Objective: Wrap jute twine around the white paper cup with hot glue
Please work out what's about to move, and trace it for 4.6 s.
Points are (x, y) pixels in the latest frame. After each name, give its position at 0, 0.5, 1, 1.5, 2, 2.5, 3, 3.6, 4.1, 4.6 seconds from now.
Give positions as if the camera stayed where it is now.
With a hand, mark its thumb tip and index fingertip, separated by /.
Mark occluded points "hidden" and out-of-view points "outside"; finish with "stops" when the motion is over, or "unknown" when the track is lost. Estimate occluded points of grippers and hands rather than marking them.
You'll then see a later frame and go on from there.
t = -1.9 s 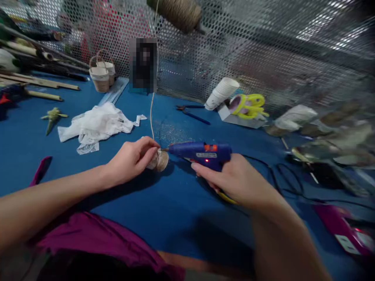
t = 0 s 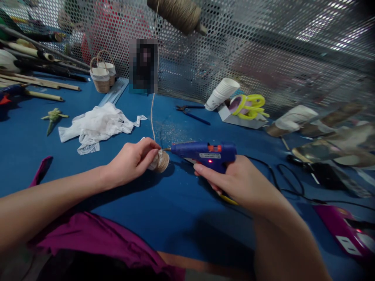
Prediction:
white paper cup partly wrapped in twine: (159, 161) (159, 161) (159, 161) (163, 162) (169, 175) (163, 169) (162, 173) (164, 176) (167, 176) (170, 177)
blue hot glue gun: (207, 154) (201, 151) (198, 149) (205, 134) (206, 141) stops
jute twine strand: (152, 109) (152, 109) (152, 109) (152, 109) (168, 109) (184, 113) (184, 113) (179, 114) (177, 116) (176, 115)
left hand: (156, 151)/(159, 151) (156, 151)/(160, 151) (155, 151)/(158, 152) (157, 154)/(162, 153) (162, 170)/(170, 170) (163, 156)/(165, 155) (164, 160)/(165, 157) (164, 165)/(168, 159) (164, 168)/(168, 163) (162, 172)/(171, 167)
right hand: (191, 166)/(207, 178) (190, 163)/(204, 175) (187, 160)/(196, 170) (202, 136)/(206, 144) (169, 145)/(162, 149) (180, 151)/(181, 151) (179, 151)/(181, 153) (175, 150)/(178, 153) (172, 153)/(175, 156) (171, 154)/(174, 157)

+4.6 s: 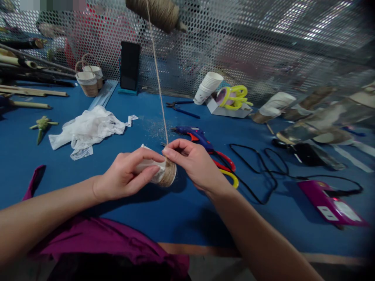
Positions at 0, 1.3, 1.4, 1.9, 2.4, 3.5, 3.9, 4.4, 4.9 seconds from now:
white paper cup partly wrapped in twine: (162, 171) (155, 162) (153, 161) (157, 163) (155, 164) (156, 166) (163, 192) (154, 163) (152, 159)
blue hot glue gun: (194, 134) (194, 134) (194, 134) (194, 134) (194, 134) (194, 134) (194, 134) (196, 131) (207, 115)
jute twine strand: (163, 112) (161, 110) (160, 109) (159, 109) (158, 110) (155, 98) (156, 114) (148, 107) (148, 107)
left hand: (154, 167)/(162, 162) (161, 161)/(160, 146) (159, 161)/(159, 149) (160, 165)/(164, 153) (160, 168)/(161, 153) (160, 173)/(160, 153) (166, 199)/(172, 171) (157, 166)/(163, 155) (154, 161)/(158, 154)
right hand: (162, 149)/(165, 152) (164, 149)/(166, 154) (162, 150)/(165, 155) (164, 150)/(164, 151) (158, 155)/(157, 152) (164, 115)/(153, 113) (168, 180)/(168, 187) (195, 136)/(195, 136) (197, 132)/(203, 129)

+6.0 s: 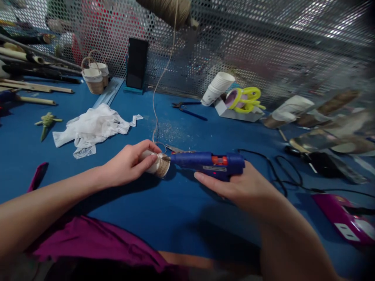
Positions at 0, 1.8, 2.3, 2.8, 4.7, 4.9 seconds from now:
right hand: (194, 174)/(199, 177) (210, 179)/(198, 182) (196, 176)/(198, 179) (196, 176)/(201, 179) (206, 177)/(196, 182) (199, 176)/(200, 178)

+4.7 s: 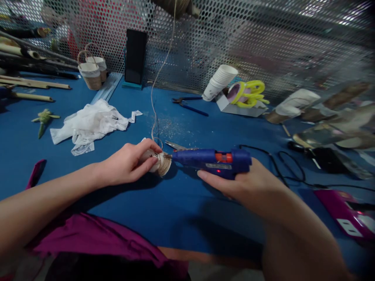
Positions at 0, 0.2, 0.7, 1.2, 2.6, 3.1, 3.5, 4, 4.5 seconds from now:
white paper cup partly wrapped in twine: (159, 162) (159, 162) (159, 163) (159, 164) (159, 163) (159, 162) (158, 162) (154, 155) (155, 153)
blue hot glue gun: (215, 162) (214, 160) (212, 158) (217, 163) (215, 159) (216, 145) (217, 137) (217, 128) (196, 126)
left hand: (155, 159)/(160, 154) (155, 159)/(159, 153) (155, 160)/(160, 153) (156, 160)/(161, 154) (155, 161)/(160, 155) (155, 159)/(160, 154) (155, 159)/(159, 153) (155, 153)/(159, 139) (155, 152)/(157, 131)
right hand: (206, 173)/(196, 178) (199, 172)/(200, 174) (195, 167)/(200, 172) (203, 171)/(205, 177) (198, 170)/(210, 175) unknown

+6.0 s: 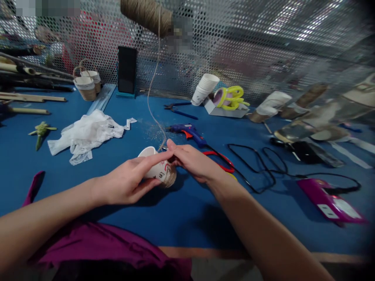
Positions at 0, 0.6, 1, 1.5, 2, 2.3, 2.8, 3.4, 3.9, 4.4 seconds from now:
white paper cup partly wrapped in twine: (159, 169) (155, 168) (157, 168) (159, 169) (159, 168) (160, 167) (153, 150) (151, 156) (153, 160) (153, 159)
blue hot glue gun: (187, 132) (187, 132) (187, 132) (187, 132) (187, 132) (187, 132) (187, 132) (187, 132) (187, 131) (194, 120)
jute twine strand: (151, 113) (164, 112) (162, 114) (158, 111) (156, 111) (154, 112) (141, 106) stops
left hand: (158, 181)/(175, 154) (157, 166)/(159, 140) (157, 168)/(162, 142) (157, 171)/(164, 146) (155, 174)/(165, 147) (155, 174)/(167, 147) (153, 158)/(153, 130) (151, 152)/(156, 144) (153, 159)/(160, 153) (152, 157)/(157, 152)
right hand: (164, 141)/(161, 161) (174, 137)/(173, 142) (169, 140)/(172, 147) (164, 145)/(167, 152) (161, 149)/(165, 155) (161, 146)/(164, 154) (161, 153)/(161, 141) (161, 155)/(162, 140) (187, 136)/(191, 133) (194, 134)/(196, 127)

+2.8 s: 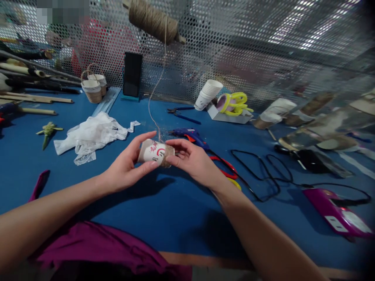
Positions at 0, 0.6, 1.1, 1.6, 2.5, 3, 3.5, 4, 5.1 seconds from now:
white paper cup partly wrapped in twine: (156, 153) (154, 159) (156, 163) stops
blue hot glue gun: (191, 135) (191, 135) (190, 135) (197, 125) (204, 152) (201, 158) (201, 161) (202, 160) (198, 154)
left hand: (156, 161)/(156, 134) (154, 155)/(159, 148) (156, 162)/(162, 156) (155, 160)/(160, 155) stops
right hand: (164, 157)/(164, 144) (164, 158)/(165, 143) (190, 140)/(194, 138) (197, 138)/(200, 132) (191, 162)/(199, 170) (189, 170)/(197, 175) (190, 170)/(186, 171) (189, 170)/(188, 169) (187, 167)/(196, 172)

